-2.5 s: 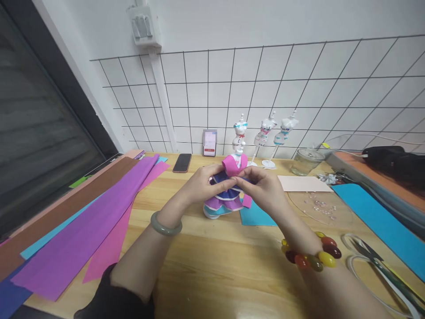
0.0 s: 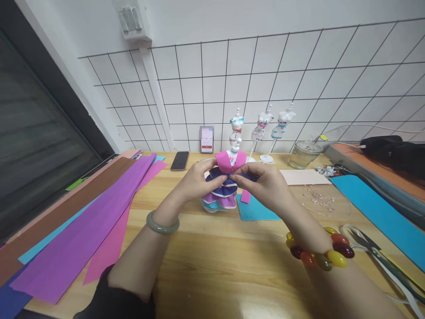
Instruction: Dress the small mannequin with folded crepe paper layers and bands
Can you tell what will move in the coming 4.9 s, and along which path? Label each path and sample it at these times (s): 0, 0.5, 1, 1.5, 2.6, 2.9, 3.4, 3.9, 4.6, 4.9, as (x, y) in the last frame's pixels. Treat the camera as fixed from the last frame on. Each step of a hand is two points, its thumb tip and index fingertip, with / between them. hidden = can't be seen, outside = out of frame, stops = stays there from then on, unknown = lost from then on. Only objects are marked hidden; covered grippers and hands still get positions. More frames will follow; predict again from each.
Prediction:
small mannequin in tiered paper dress: (222, 183) (223, 183) (221, 183) (219, 183) (215, 192) (216, 190) (219, 192) stops
navy crepe paper strip with white edge: (223, 177) (225, 178) (230, 179) (229, 176) (222, 172) (221, 174) (228, 181) (224, 183) (228, 184) (228, 184)
left hand: (226, 177)/(232, 163) (231, 177)/(232, 166) (226, 175)/(229, 168) (225, 174)/(228, 164) (221, 164)/(220, 163) (223, 166)/(223, 165) (226, 175)/(228, 167) (225, 176)/(226, 168) (226, 178)/(228, 168) (228, 178)/(231, 170)
right hand: (231, 177)/(232, 179) (232, 176)/(234, 179) (235, 177)/(234, 173) (236, 173)/(235, 165) (228, 184)/(220, 184) (241, 179)/(229, 177) (233, 180)/(232, 179) (232, 182)/(235, 191) (235, 178)/(232, 182) (232, 179)/(238, 188)

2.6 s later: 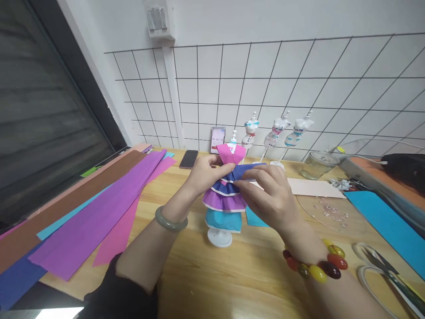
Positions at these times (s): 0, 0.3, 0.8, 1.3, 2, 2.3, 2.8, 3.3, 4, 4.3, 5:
navy crepe paper strip with white edge: (237, 174) (236, 175) (242, 183) stops
left hand: (236, 165)/(235, 165) (238, 168)/(237, 166) (241, 177)/(242, 170) (240, 177)/(240, 170) (241, 180)/(242, 171) (244, 180)/(246, 172) (245, 181)/(247, 169) (245, 179)/(246, 169) (243, 184)/(250, 171) (244, 183)/(249, 171) (247, 179)/(245, 169)
right hand: (242, 186)/(235, 186) (257, 183)/(246, 179) (249, 182)/(246, 181) (247, 184)/(249, 194) (251, 181)/(246, 185) (247, 181)/(251, 191) (248, 180)/(248, 185) (248, 183)/(245, 185) (247, 183)/(243, 183) (246, 180)/(248, 184) (245, 180)/(249, 184)

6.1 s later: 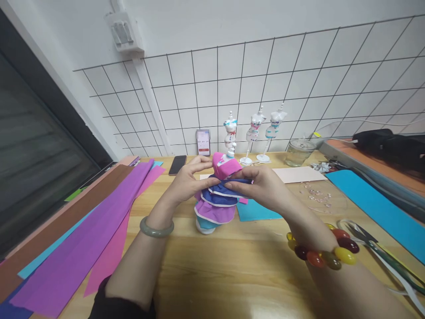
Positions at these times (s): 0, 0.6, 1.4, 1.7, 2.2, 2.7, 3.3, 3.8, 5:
left hand: (220, 182)/(224, 166) (223, 178)/(217, 170) (222, 179)/(212, 177) (221, 178)/(212, 179) (221, 177)/(213, 179) (221, 177)/(212, 180) (223, 176)/(213, 180) (222, 176)/(214, 180) (223, 176)/(214, 176)
right hand: (226, 186)/(222, 184) (227, 180)/(227, 182) (226, 178)/(229, 181) (225, 182)/(224, 183) (224, 181)/(219, 183) (225, 177)/(225, 181) (225, 176)/(228, 181) (226, 176)/(229, 181) (225, 182)/(225, 183)

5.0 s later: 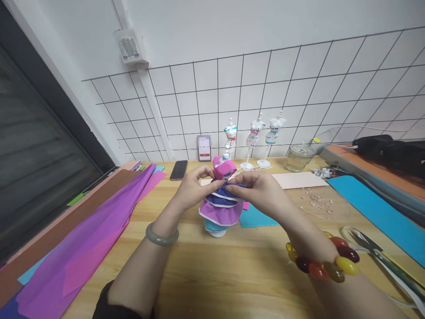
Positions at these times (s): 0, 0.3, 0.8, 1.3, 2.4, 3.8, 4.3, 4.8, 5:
left hand: (223, 181)/(215, 181) (221, 180)/(212, 179) (220, 182)/(214, 178) (221, 181)/(215, 177) (220, 181)/(215, 178) (221, 183)/(214, 176) (222, 183)/(218, 172) stops

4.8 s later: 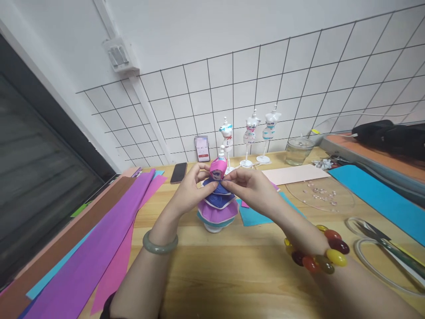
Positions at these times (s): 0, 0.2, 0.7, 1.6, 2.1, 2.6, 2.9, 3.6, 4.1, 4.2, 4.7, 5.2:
small mannequin in tiered paper dress: (217, 197) (217, 196) (217, 197) (218, 197) (217, 196) (217, 196) (216, 195) (216, 194) (216, 194) (216, 194) (212, 196) (210, 192)
left hand: (219, 182)/(215, 172) (219, 183)/(214, 171) (219, 183)/(213, 172) (221, 184)/(215, 173) (219, 184)/(215, 173) (218, 184)/(214, 173) (217, 183)/(214, 173) (217, 182)/(216, 172) (218, 182)/(217, 171) (217, 182)/(215, 172) (214, 182)/(212, 170) (211, 180)/(208, 158)

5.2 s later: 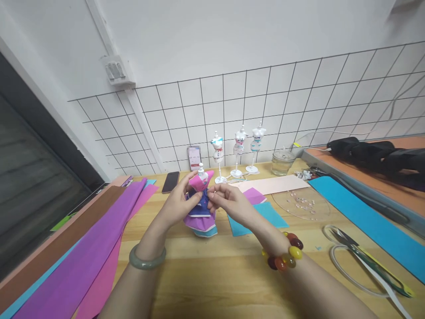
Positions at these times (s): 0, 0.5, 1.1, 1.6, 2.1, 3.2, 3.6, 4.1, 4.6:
small mannequin in tiered paper dress: (201, 205) (201, 209) (201, 211) (200, 209) (205, 209) (221, 206) (223, 210) stops
navy crepe paper strip with white edge: (201, 199) (200, 202) (199, 203) (198, 201) (206, 198) (221, 190) stops
left hand: (202, 193)/(200, 172) (203, 195)/(202, 176) (202, 192)/(200, 182) (203, 191)/(201, 179) (208, 192)/(205, 176) (213, 195)/(220, 192) (216, 199)/(222, 199) (210, 199)/(217, 199) (206, 198)/(214, 193)
right hand: (208, 193)/(209, 195) (207, 195)/(207, 193) (204, 198)/(208, 196) (205, 208)/(202, 206) (218, 187)/(216, 176) (223, 185)/(234, 157) stops

